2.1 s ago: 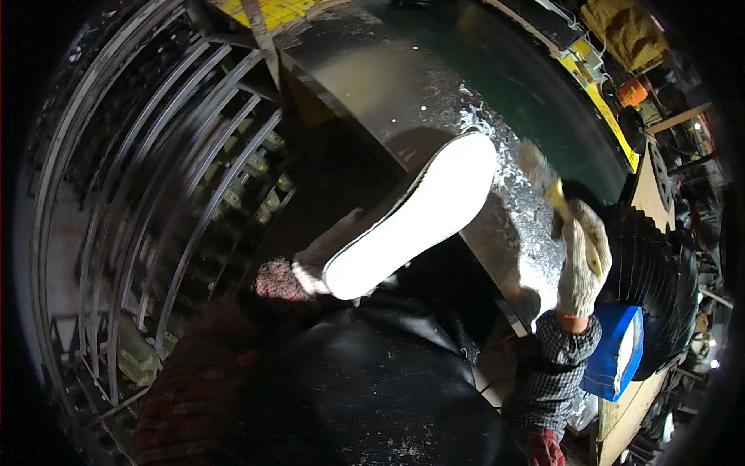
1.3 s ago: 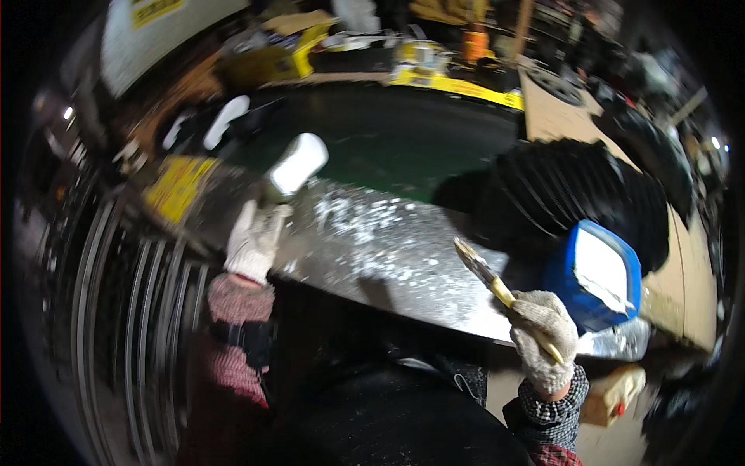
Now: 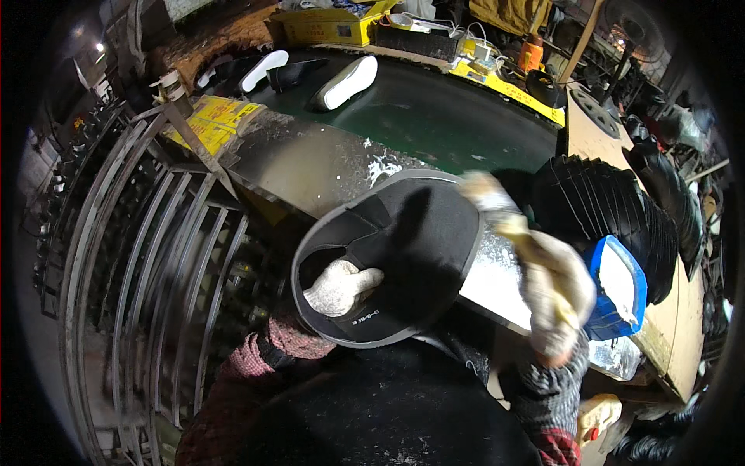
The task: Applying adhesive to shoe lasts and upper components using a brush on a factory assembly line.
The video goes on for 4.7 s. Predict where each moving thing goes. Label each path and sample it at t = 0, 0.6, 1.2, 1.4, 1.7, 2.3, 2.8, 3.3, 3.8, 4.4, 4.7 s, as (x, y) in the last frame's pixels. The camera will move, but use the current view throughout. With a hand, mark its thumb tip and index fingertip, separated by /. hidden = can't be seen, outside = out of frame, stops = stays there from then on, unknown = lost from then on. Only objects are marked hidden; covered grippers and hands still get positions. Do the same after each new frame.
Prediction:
wooden-handled glue brush: (520, 239) (388, 207) (492, 315) (562, 244) (477, 308) (479, 272) (384, 299) (513, 263) (637, 309) (450, 196) (425, 264)
black shoe upper: (390, 256) (401, 234) (408, 204) (383, 217) (369, 204) (345, 94) stops
shoe last with white insole: hidden hidden hidden hidden hidden hidden hidden (261, 303) (369, 229) (375, 267) (390, 270)
left hand: (384, 268)/(393, 252) (395, 250)/(408, 238) (385, 218)/(380, 238) (374, 249)/(382, 246) (369, 213)/(380, 195) (254, 239)/(256, 230) (172, 421)/(168, 423) (232, 337)/(262, 328) (345, 253)/(385, 257) (326, 270)/(365, 283) (332, 274)/(371, 292)
right hand: (532, 264)/(534, 240) (400, 233)/(396, 206) (530, 305)/(527, 294) (578, 261)/(573, 250) (503, 318)/(500, 307) (501, 280)/(497, 270) (406, 307)/(408, 292) (540, 287)/(544, 269) (650, 304)/(646, 308) (459, 198)/(457, 195) (468, 231)/(465, 235)

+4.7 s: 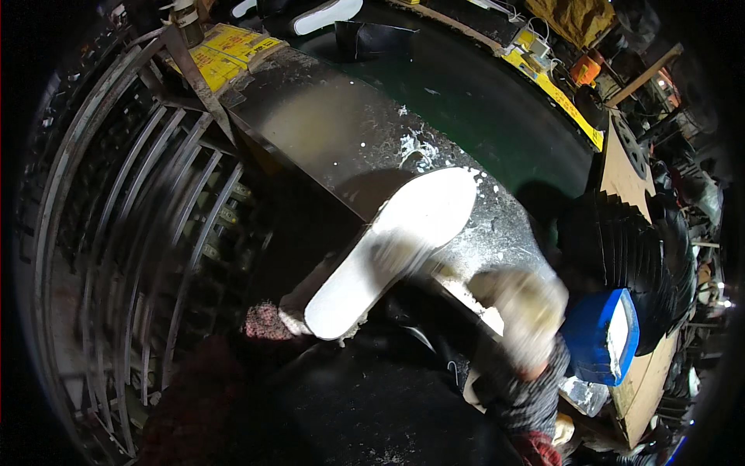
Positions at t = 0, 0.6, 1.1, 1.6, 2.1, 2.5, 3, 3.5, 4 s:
wooden-handled glue brush: (456, 283) (403, 340) (529, 246) (431, 299) (582, 367) (574, 370) (626, 351) (622, 371) (520, 283)
shoe last with white insole: (391, 250) (402, 225) (398, 256) (368, 217) (403, 50) stops
black shoe upper: hidden hidden hidden hidden (627, 258) (614, 250) (457, 200) (377, 172) (366, 203)
left hand: (333, 252)/(374, 281) (322, 242)/(371, 257) (333, 256)/(365, 275) (317, 219)/(358, 225) (505, 143)/(495, 163) (568, 183)/(570, 187) (380, 237)/(382, 210) (377, 170)/(392, 150) (367, 230)/(387, 214)
right hand: (516, 262)/(507, 261) (444, 349)/(443, 329) (540, 251)/(537, 240) (446, 329)/(445, 311) (569, 392)/(583, 378) (564, 397)/(577, 383) (636, 358)/(634, 356) (623, 397)/(630, 382) (541, 285)/(529, 274)

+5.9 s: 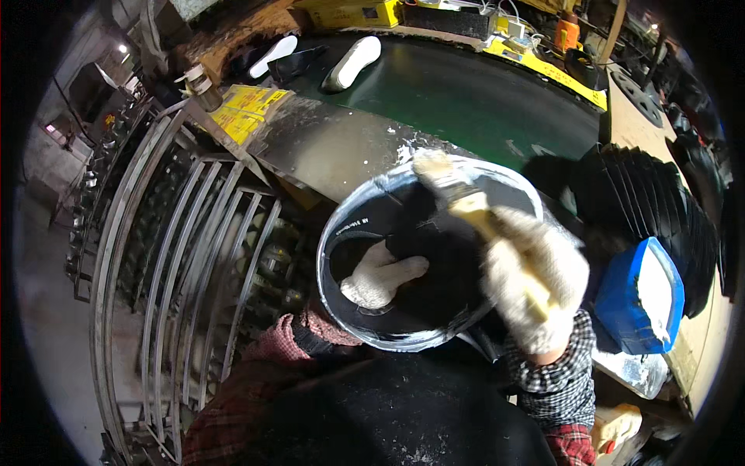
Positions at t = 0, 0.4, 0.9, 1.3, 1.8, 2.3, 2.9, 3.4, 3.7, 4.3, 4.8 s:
wooden-handled glue brush: (480, 217) (551, 229) (460, 226) (400, 252) (484, 248) (678, 315) (445, 222) (472, 140) (409, 296) (436, 272) (453, 201)
black shoe upper: (425, 254) (402, 89) (363, 67) stops
shoe last with white insole: hidden hidden hidden hidden (226, 311) (419, 214) (391, 239) (391, 236) (386, 239) (385, 244) (383, 249)
left hand: (425, 265)/(440, 239) (402, 125)/(415, 117) (220, 314)/(213, 304) (208, 404)/(203, 403) (233, 331)/(256, 316) (346, 232)/(397, 238) (345, 244)/(385, 254) (351, 249)/(393, 270) (363, 263)/(396, 260) (347, 246)/(384, 256) (342, 262)/(379, 273)
right hand: (499, 243)/(512, 208) (565, 243)/(566, 234) (480, 235)/(478, 222) (412, 258)/(419, 244) (506, 260)/(508, 244) (690, 316)/(687, 315) (467, 243)/(473, 221) (479, 145)/(477, 151) (414, 290)/(418, 286) (471, 277)/(467, 259) (471, 218)/(458, 199)

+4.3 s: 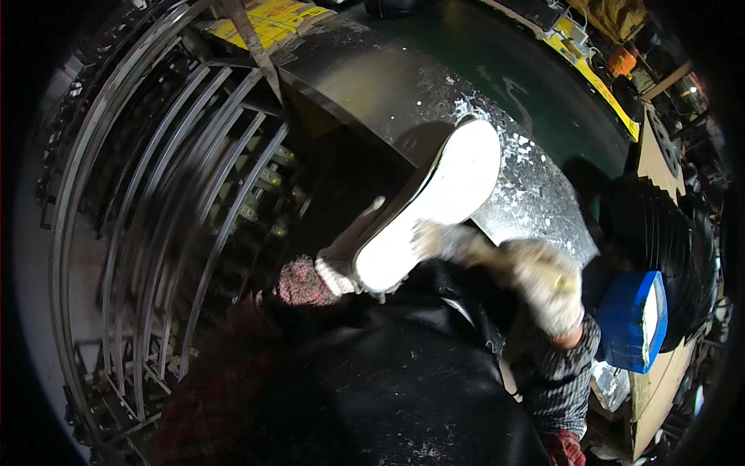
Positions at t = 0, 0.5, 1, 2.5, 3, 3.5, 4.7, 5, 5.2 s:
wooden-handled glue brush: (489, 253) (525, 185) (592, 264) (665, 82) (621, 238) (631, 270) (673, 358) (664, 356) (640, 389)
shoe last with white insole: (427, 206) (417, 207) (439, 90) outside stops
stack of black shoe uppers: (638, 221) (638, 221) (638, 221) (518, 61) (345, 19) outside (317, 33) stops
black shoe upper: hidden hidden hidden hidden hidden outside outside (466, 118) (448, 136)
left hand: (373, 198)/(415, 218) (354, 213)/(394, 233) (367, 89)/(392, 107) outside/(525, 10) (354, 51)/(329, 17) (349, 21)/outside (280, 13)/outside (459, 138)/(461, 122) (443, 154)/(432, 168)
right hand: (529, 268)/(522, 247) (536, 208)/(534, 186) (583, 297)/(599, 275) (632, 113)/(645, 98) (610, 251)/(601, 252) (621, 285)/(610, 281) (672, 369)/(676, 364) (667, 369)/(665, 364) (645, 399)/(644, 393)

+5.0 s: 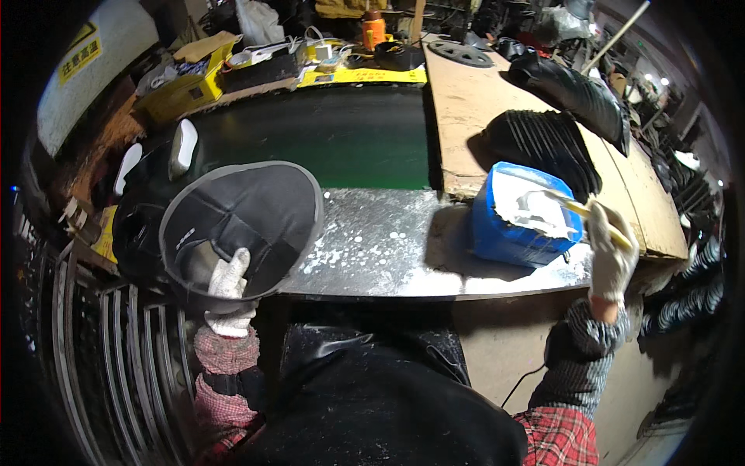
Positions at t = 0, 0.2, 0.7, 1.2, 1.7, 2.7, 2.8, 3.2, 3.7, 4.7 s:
wooden-handled glue brush: (580, 210) (585, 259) (352, 218) (229, 231) (397, 253) (387, 264) (385, 259) (355, 243) (331, 229) (591, 187)
black shoe upper: (241, 233) (243, 255) (249, 278) (282, 258) (296, 227) (224, 160) (152, 159) stops
left hand: (242, 253)/(243, 236) (250, 266)/(250, 281) (253, 301)/(260, 293) (262, 306)/(269, 295) (241, 332)/(239, 309) (243, 188)/(244, 188) (225, 194)/(239, 193) (247, 389)/(253, 386) (209, 381)/(206, 387) (210, 355)/(247, 297)
right hand: (594, 215)/(591, 212) (599, 261)/(594, 256) (375, 216)/(365, 214) (240, 262)/(225, 239) (406, 272)/(398, 266) (409, 272)/(410, 262) (409, 264)/(408, 257) (367, 242)/(375, 236) (335, 239)/(345, 220) (596, 207)/(601, 184)

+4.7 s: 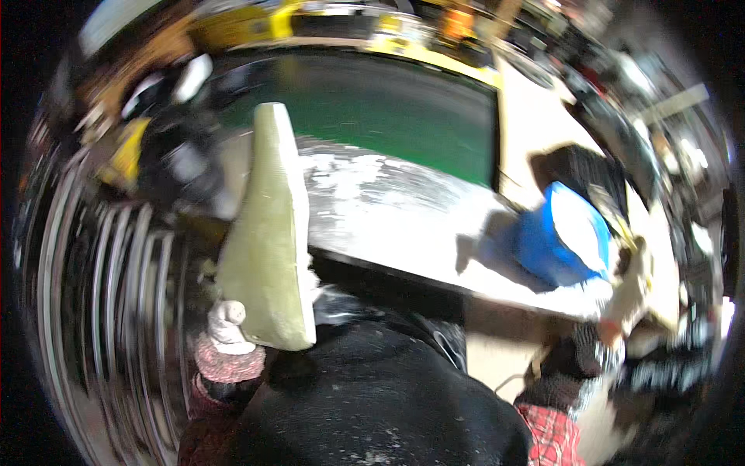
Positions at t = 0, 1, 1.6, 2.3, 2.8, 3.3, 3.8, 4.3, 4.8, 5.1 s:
wooden-handled glue brush: (630, 239) (392, 199) (355, 292) (415, 206) (353, 250) (401, 254) (541, 255) (615, 263) (426, 182) (477, 197)
shoe last with white insole: (268, 233) (312, 263) (332, 245) (322, 261) (272, 159) (265, 69) stops
black shoe upper: hidden hidden hidden hidden hidden (171, 146) (324, 191) (283, 170) (326, 247) (318, 235)
left hand: (245, 312)/(295, 250) (265, 284)/(313, 290) (272, 265)/(313, 265) (264, 280)/(306, 284) (234, 185)/(255, 182) (174, 171)/(162, 148) (325, 259)/(326, 228) (291, 198)/(298, 186) (323, 249)/(332, 229) (319, 240)/(331, 219)
right hand: (629, 257)/(638, 239) (405, 206)/(399, 197) (359, 274)/(356, 266) (427, 207)/(422, 204) (383, 284)/(368, 267) (418, 284)/(415, 261) (544, 298)/(555, 269) (623, 271)/(620, 267) (456, 197)/(448, 186) (494, 204)/(492, 190)

